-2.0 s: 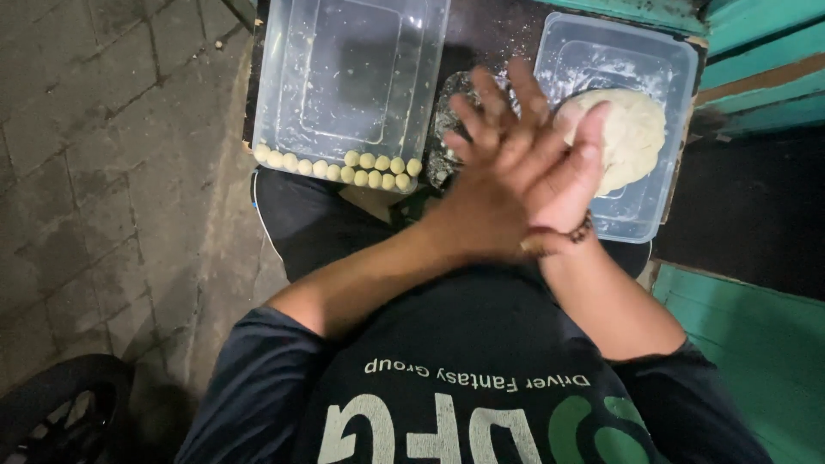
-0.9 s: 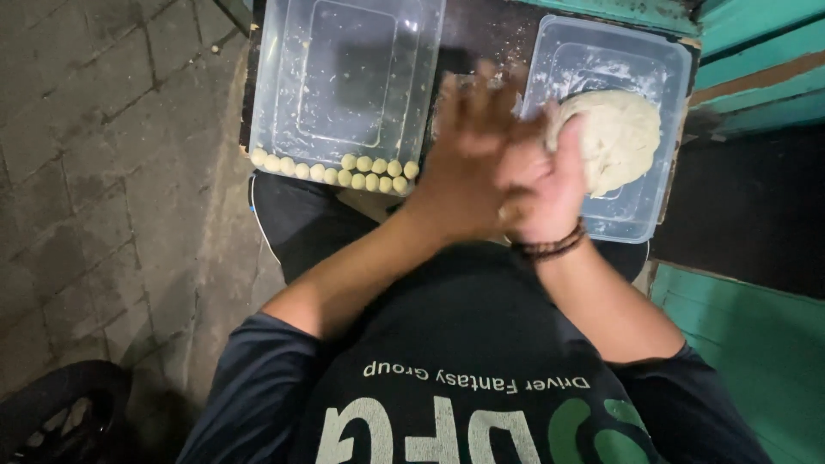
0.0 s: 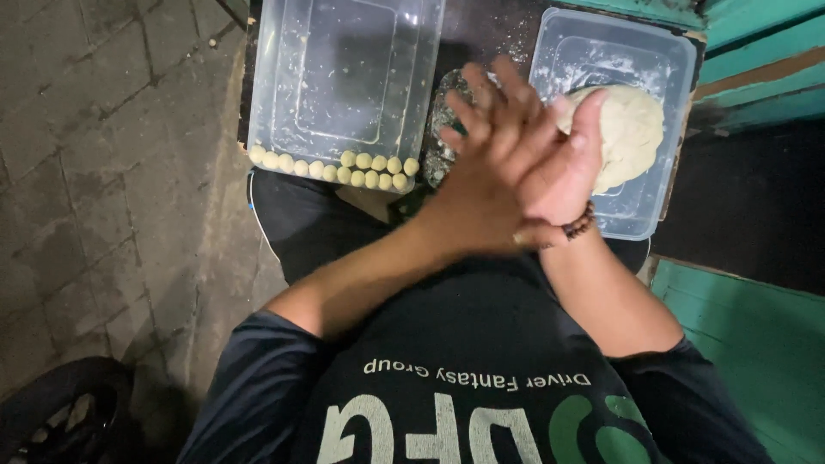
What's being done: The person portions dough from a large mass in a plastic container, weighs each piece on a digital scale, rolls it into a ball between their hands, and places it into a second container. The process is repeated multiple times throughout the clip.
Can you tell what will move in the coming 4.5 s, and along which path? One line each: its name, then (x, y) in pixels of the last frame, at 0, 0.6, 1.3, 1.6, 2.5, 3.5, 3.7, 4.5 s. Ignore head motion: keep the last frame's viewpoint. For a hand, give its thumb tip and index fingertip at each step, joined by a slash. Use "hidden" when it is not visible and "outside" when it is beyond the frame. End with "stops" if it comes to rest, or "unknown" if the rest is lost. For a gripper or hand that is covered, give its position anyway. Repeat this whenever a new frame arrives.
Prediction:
small dough ball: hidden hidden hidden hidden hidden (484, 159) (481, 159) (327, 153)
left hand: (567, 238)/(559, 118) (554, 219)/(580, 111) (565, 240)/(592, 142) (549, 206)/(552, 100) (548, 223)/(553, 108) (471, 145)/(471, 85) (488, 176)/(486, 145) (333, 158)/(329, 142)
right hand: (591, 100)/(516, 94) (554, 184)/(506, 104) (580, 151)/(497, 84) (596, 104)/(516, 96) (595, 96)/(500, 60) (498, 131)/(465, 125) (514, 120)/(460, 113) (541, 123)/(502, 121)

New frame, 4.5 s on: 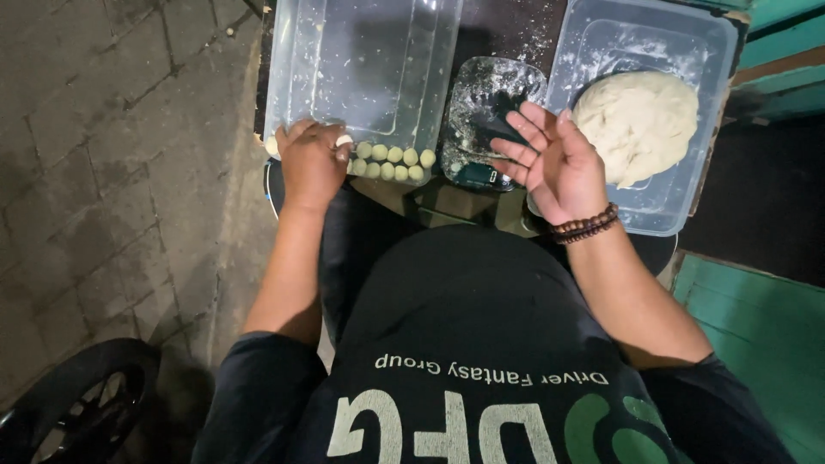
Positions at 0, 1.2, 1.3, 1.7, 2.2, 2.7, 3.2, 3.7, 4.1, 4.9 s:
left hand: (349, 148)/(344, 132) (374, 164)/(375, 155) (399, 181)/(402, 175) (427, 210)/(433, 201) stops
right hand: (567, 113)/(525, 110) (641, 132)/(646, 123) (628, 128)/(638, 116) (627, 117)/(623, 109) (613, 127)/(617, 115) (664, 105)/(658, 90) (631, 110)/(626, 110) (628, 118)/(629, 107) (628, 115)/(625, 117) (621, 126)/(622, 118)

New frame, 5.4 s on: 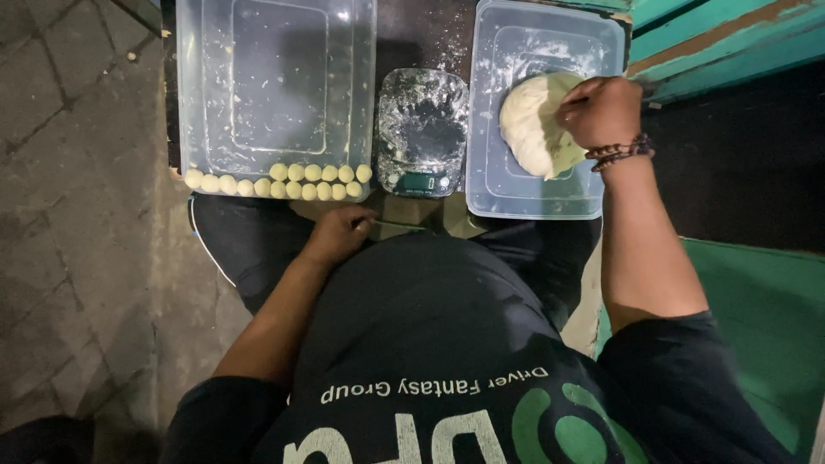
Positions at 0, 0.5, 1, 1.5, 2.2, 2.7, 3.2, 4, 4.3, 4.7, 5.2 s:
small piece of dough: hidden (483, 112) (422, 134) (427, 134) (426, 131) (426, 131) (426, 131) (426, 131) (425, 131) (432, 116) hidden
left hand: (370, 222)/(376, 214) (369, 222)/(375, 213) (367, 221)/(372, 211) (366, 221)/(375, 211) (369, 220)/(375, 211) (367, 222)/(375, 214) (370, 223)/(377, 215) (369, 223)/(378, 214) (367, 222)/(375, 211) (375, 212)/(380, 205) (381, 130)/(406, 128)
right hand: (567, 107)/(565, 105) (477, 118)/(471, 99) (418, 134)/(420, 126) (433, 136)/(433, 132) (488, 136)/(473, 128) (489, 133)/(487, 128) (557, 120)/(552, 119) (548, 114)/(544, 107) (437, 137)/(429, 130) (429, 128)/(428, 117) (403, 198)/(404, 182)

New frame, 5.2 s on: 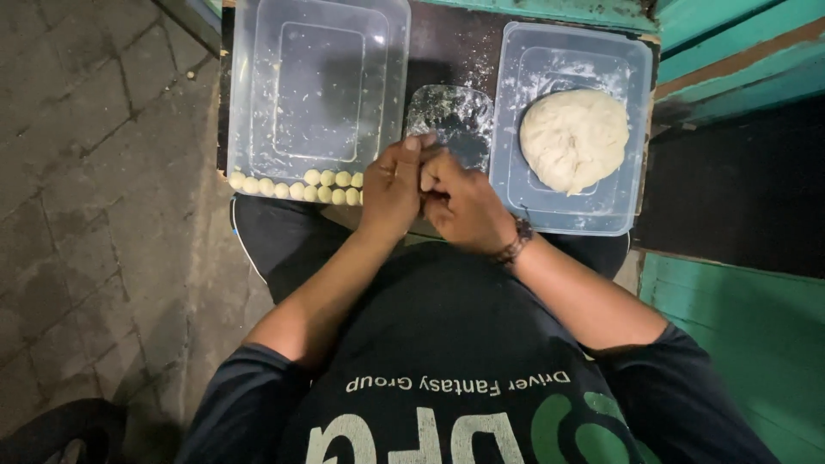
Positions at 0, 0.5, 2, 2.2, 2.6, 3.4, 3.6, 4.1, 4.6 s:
left hand: (407, 136)/(431, 135) (435, 147)/(449, 128) (511, 232)/(520, 123) (567, 170)/(519, 102) (546, 245)/(543, 130) (543, 235)/(531, 123) (523, 205)/(523, 92) (513, 187)/(495, 98) (524, 233)/(539, 135)
right hand: (425, 201)/(427, 185) (493, 136)/(490, 130) (533, 190)/(512, 114) (547, 140)/(456, 133) (569, 116)/(471, 80) (563, 119)/(466, 78) (526, 188)/(508, 119) (535, 130)/(445, 119) (527, 129)/(437, 98)

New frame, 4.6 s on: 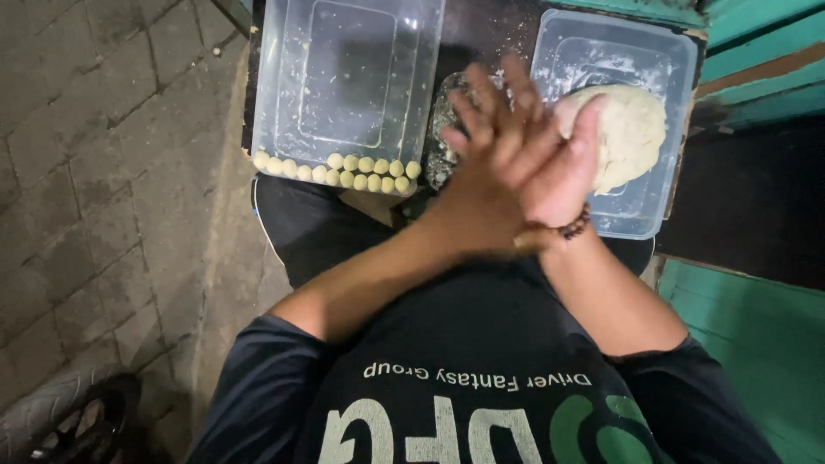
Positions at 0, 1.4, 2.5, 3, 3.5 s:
left hand: (557, 230)/(582, 129) (574, 209)/(566, 112) (578, 236)/(586, 130) (570, 231)/(595, 125) (559, 176)/(546, 82)
right hand: (572, 122)/(477, 84) (568, 149)/(522, 79) (607, 100)/(507, 66) (551, 177)/(514, 97) (562, 155)/(536, 105)

